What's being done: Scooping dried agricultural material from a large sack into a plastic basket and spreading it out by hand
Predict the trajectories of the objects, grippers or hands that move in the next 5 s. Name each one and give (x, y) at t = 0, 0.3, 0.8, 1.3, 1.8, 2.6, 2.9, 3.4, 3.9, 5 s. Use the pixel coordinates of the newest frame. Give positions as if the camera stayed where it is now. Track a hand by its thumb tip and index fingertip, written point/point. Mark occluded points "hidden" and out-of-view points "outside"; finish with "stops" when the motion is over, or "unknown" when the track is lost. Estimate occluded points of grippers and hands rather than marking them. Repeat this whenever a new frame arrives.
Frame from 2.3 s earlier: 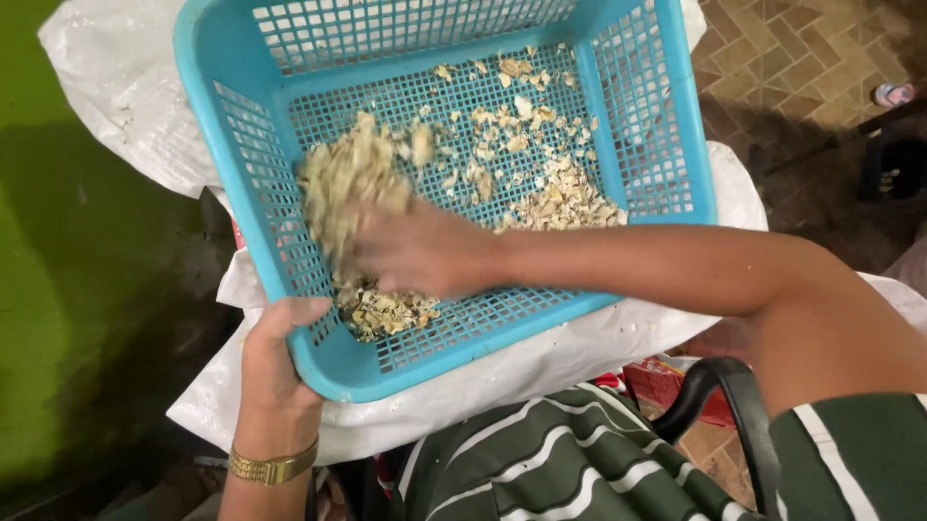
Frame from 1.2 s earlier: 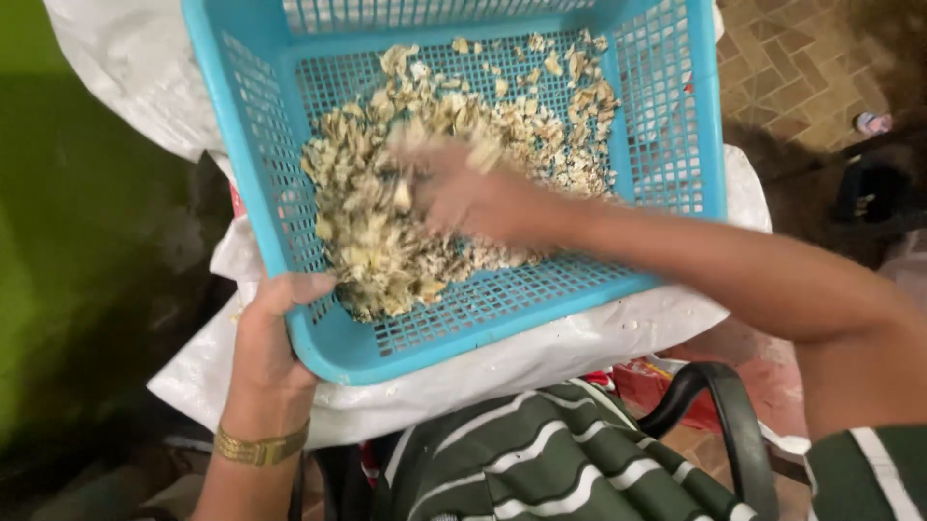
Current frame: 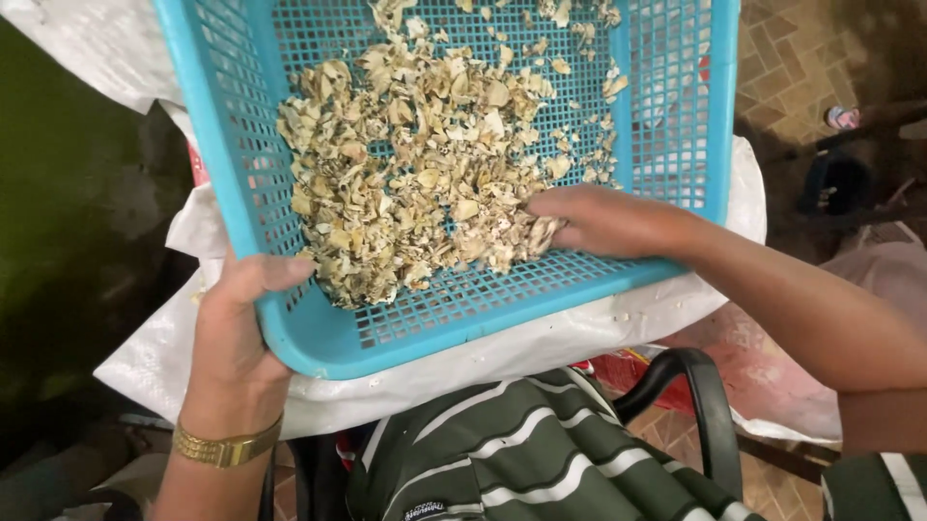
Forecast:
clump of dried beige flakes: (536, 229) (559, 195) (565, 165) (570, 168) (618, 113) (641, 61) (656, 37) (622, 74) (573, 106) (586, 104)
left hand: (318, 264)/(284, 165) (321, 263)/(287, 162) (322, 262)/(292, 166) (325, 261)/(292, 166) (307, 269)/(302, 178) (307, 271)/(299, 176) (308, 269)/(302, 179) (307, 267)/(292, 171) (323, 268)/(277, 153) (320, 266)/(269, 155)
right hand: (549, 239)/(521, 212) (563, 199)/(540, 184) (573, 181)/(584, 165) (581, 190)/(576, 187) (602, 138)/(598, 122) (635, 71)/(639, 86) (647, 46)/(659, 93) (602, 80)/(612, 98) (572, 100)/(559, 106) (562, 108)/(582, 115)

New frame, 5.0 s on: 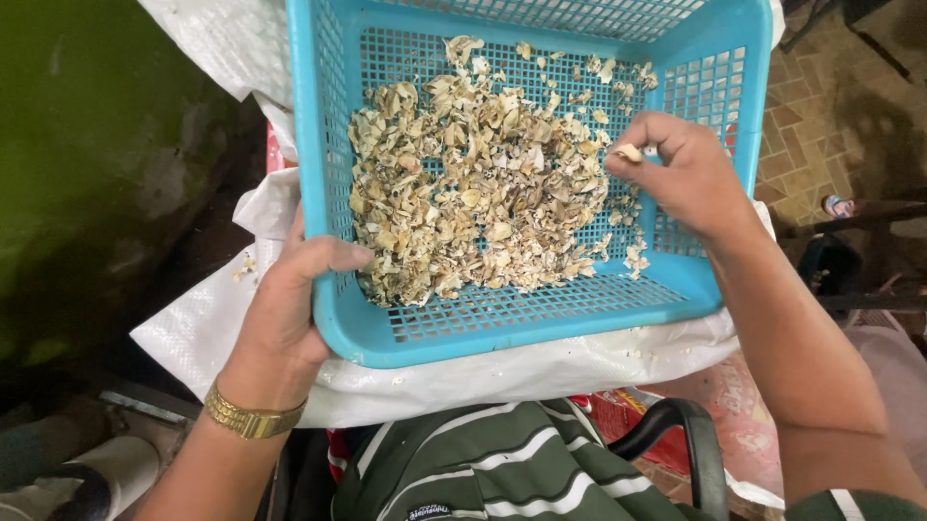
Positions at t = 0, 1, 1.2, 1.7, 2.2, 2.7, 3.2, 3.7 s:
left hand: (391, 258)/(345, 157) (396, 257)/(346, 161) (391, 262)/(344, 158) (366, 261)/(359, 174) (366, 260)/(359, 171) (366, 258)/(358, 169) (394, 251)/(353, 160) (394, 255)/(352, 162)
right hand: (605, 152)/(621, 161) (484, 182)/(479, 166) (515, 149)/(528, 148) (584, 95)/(577, 84) (589, 57)/(579, 75) (601, 72)/(592, 87) (633, 100)/(603, 96) (624, 111)/(608, 119)

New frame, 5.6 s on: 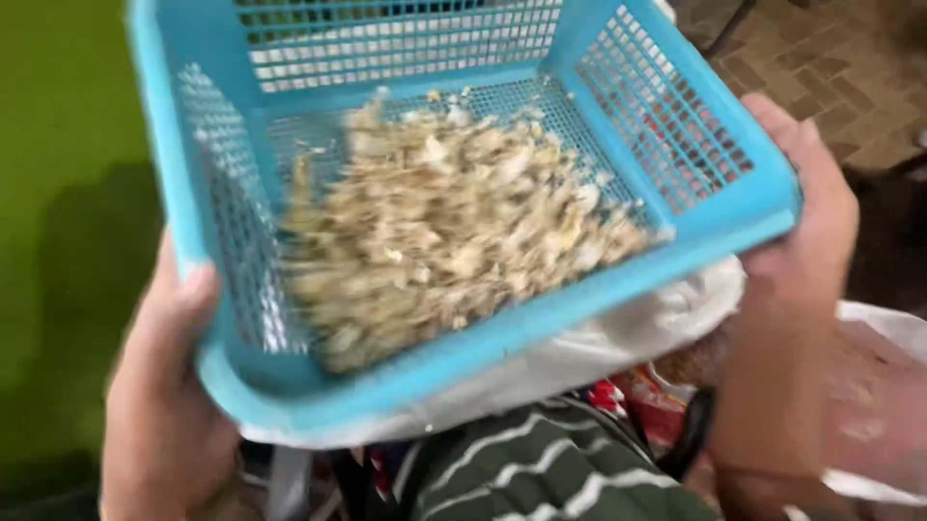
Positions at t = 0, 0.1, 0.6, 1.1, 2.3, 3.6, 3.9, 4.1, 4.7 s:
blue plastic basket: (449, 210) (377, 204) (399, 198) (462, 204) (468, 212) (586, 117) (495, 163) (313, 206) (422, 168)
pile of dried beige flakes: (449, 224) (415, 227) (428, 214) (441, 216) (463, 219) (500, 166) (403, 199) (266, 216) (428, 173)
left hand: (166, 267)/(156, 264) (168, 262)/(173, 269) (152, 296)/(137, 314) (245, 333)/(241, 271) (97, 337)/(71, 289) (376, 316)/(364, 260) (273, 341)/(256, 315) (133, 250)/(28, 198) (149, 321)/(132, 257)
right hand: (777, 148)/(726, 118) (744, 172)/(708, 119) (809, 187)/(755, 157) (788, 223)/(752, 202) (701, 235)/(685, 208) unknown

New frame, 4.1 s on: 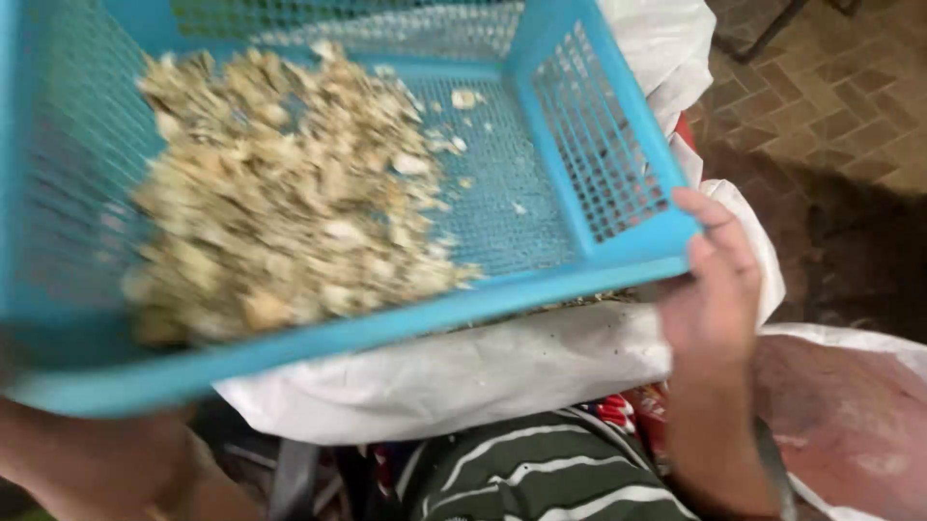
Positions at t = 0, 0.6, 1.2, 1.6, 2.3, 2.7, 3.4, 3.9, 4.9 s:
blue plastic basket: (333, 188) (454, 156) (490, 156) (396, 164) (531, 156) (471, 140) (478, 167) (466, 188) (452, 186)
pile of dried beige flakes: (282, 195) (455, 161) (468, 167) (410, 174) (502, 171) (436, 146) (452, 162) (445, 189) (429, 210)
left hand: (140, 222)/(31, 158) (153, 298)/(138, 230) (158, 257)/(149, 297) (172, 248)/(119, 283) (253, 328)/(280, 312) (271, 336)/(256, 245) (328, 320)/(330, 284) (303, 278)/(314, 245) (305, 277)/(317, 241)
right hand: (737, 226)/(718, 222) (798, 227)/(786, 154) (810, 205)/(782, 172) (792, 235)/(774, 184) (769, 229)/(784, 171) (787, 224)/(813, 176) (737, 242)/(781, 191) unknown

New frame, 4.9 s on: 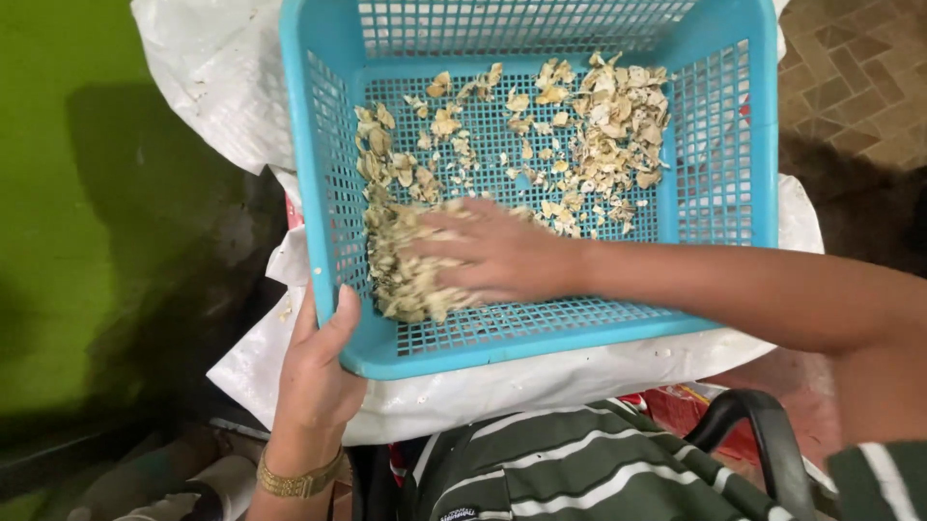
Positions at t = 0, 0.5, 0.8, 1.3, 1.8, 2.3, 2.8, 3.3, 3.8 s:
pile of dried beige flakes: (485, 203) (500, 199) (492, 211) (472, 209) (509, 192) (509, 210) (536, 205) (514, 206) (495, 191)
left hand: (349, 288)/(352, 237) (357, 290)/(358, 246) (348, 289)/(353, 245) (350, 290)/(353, 246) (355, 292)/(353, 245) (349, 286)/(351, 238) (346, 287)/(348, 243) (342, 286)/(331, 237) (350, 286)/(351, 237)
right hand: (454, 302)/(429, 275) (496, 175)/(509, 104) (492, 272)/(457, 258) (438, 214)/(418, 162) (473, 182)/(490, 132) (531, 232)/(526, 237) (594, 215)/(593, 142) (609, 269)/(626, 233) (432, 289)/(439, 301)

